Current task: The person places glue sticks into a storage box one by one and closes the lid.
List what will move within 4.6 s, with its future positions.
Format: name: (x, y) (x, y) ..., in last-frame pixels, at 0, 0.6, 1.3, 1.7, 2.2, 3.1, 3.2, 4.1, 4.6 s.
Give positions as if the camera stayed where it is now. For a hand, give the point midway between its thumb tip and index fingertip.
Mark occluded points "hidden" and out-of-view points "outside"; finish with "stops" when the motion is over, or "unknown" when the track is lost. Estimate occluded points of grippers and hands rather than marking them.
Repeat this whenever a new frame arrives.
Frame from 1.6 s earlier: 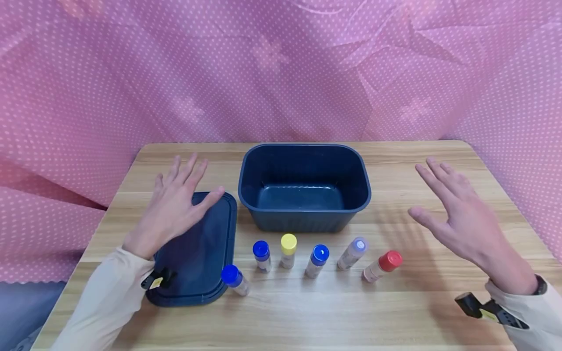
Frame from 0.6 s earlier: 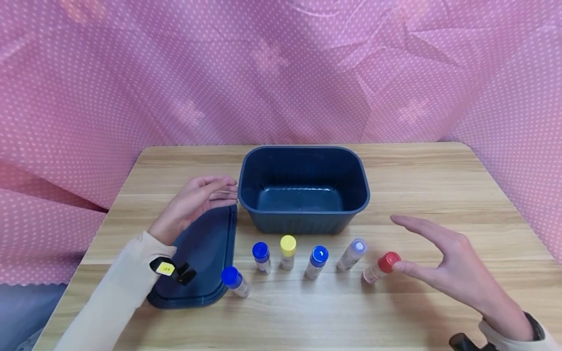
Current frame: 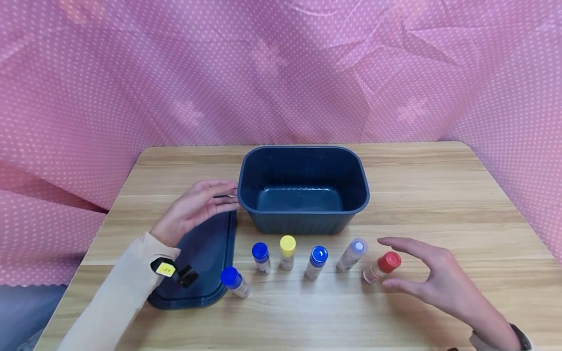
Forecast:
red-capped glue stick: (382, 267) (384, 265) (385, 260) (389, 254) (391, 244) (392, 221) (392, 218) (393, 199) (391, 191)
right hand: (377, 263) (380, 263) (382, 257) (388, 251) (389, 241) (391, 217) (392, 214) (390, 191) (392, 183)

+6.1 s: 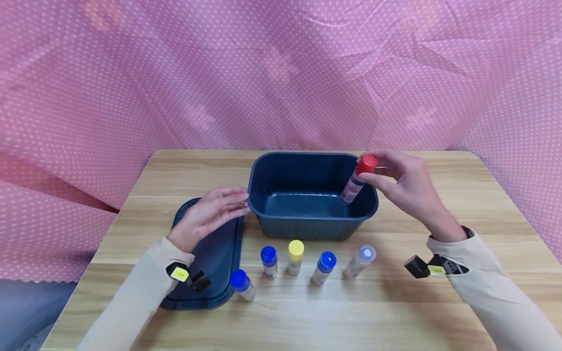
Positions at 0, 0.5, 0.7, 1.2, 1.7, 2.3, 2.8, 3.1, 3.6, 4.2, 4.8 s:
red-capped glue stick: (359, 178) (352, 178) (349, 177) (343, 180) (341, 184) stops
right hand: (359, 170) (348, 170) (346, 169) (342, 169) (339, 175) (335, 177) (336, 176) (347, 173) (381, 192) (388, 226) (379, 249)

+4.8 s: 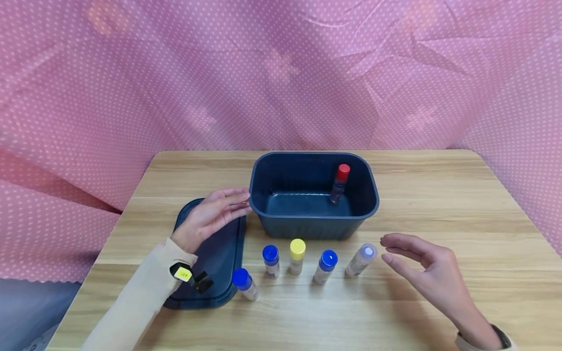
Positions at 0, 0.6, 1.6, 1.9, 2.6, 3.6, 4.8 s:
lavender-capped glue stick: (361, 259) (360, 261) (361, 261) (362, 259) (372, 244) (382, 213) (377, 179)
right hand: (381, 247) (365, 252) (361, 254) (363, 252) (375, 237) (387, 200) (381, 162)

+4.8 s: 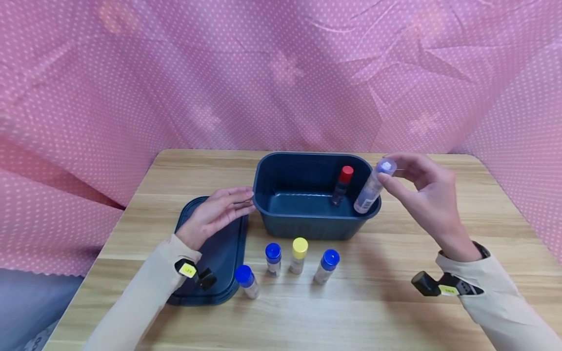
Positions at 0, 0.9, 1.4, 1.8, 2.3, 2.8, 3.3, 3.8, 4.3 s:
lavender-capped glue stick: (374, 186) (358, 191) (352, 200) (348, 201) (347, 200) (345, 199) (341, 202) (340, 205) (344, 206)
right hand: (378, 170) (360, 178) (351, 188) (349, 188) (347, 189) (343, 188) (339, 192) (341, 193) (358, 185)

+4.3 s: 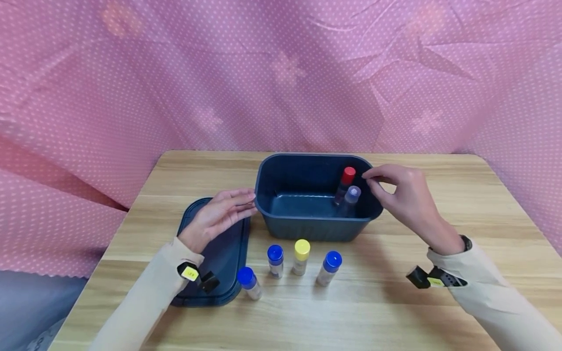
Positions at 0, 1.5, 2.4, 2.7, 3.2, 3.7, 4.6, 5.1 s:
blue-capped glue stick: (328, 268) (330, 269) (330, 265) (332, 262) (336, 255) (339, 249) (342, 235) (344, 227)
right hand: (364, 179) (328, 260) (329, 258) (330, 254) (336, 247) (338, 241) (343, 228) (345, 219)

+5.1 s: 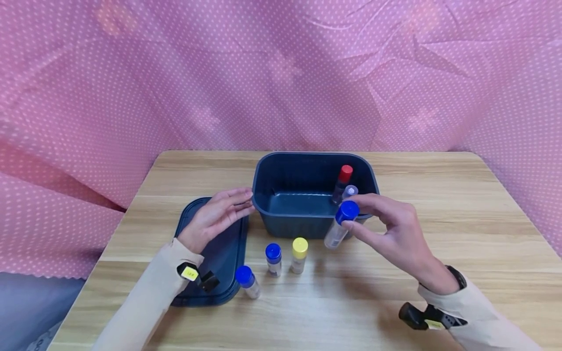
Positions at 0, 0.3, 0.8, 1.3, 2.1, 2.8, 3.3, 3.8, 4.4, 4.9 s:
blue-capped glue stick: (342, 224) (342, 219) (349, 206) (352, 196) (347, 186) (340, 188) (331, 192) (328, 193) (324, 197) (323, 199)
right hand: (342, 216) (342, 210) (350, 194) (353, 182) (348, 173) (341, 176) (329, 182) (324, 185) (319, 191) (318, 194)

